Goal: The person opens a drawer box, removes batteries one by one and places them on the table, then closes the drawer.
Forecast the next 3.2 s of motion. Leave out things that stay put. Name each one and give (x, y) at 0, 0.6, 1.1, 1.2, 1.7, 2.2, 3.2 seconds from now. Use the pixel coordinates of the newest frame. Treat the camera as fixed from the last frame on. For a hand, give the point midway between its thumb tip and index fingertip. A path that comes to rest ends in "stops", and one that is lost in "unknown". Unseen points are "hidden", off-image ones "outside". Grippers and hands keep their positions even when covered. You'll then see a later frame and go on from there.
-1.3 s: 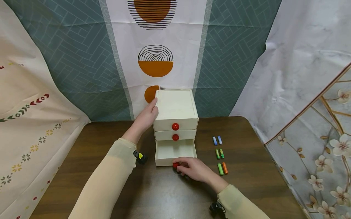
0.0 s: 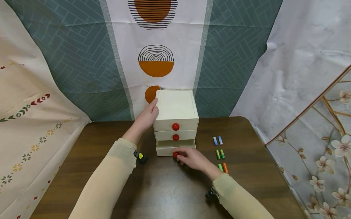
white drawer with red knob: (175, 151) (175, 147) (175, 144) stops
right hand: (173, 155) (172, 150) (173, 148) stops

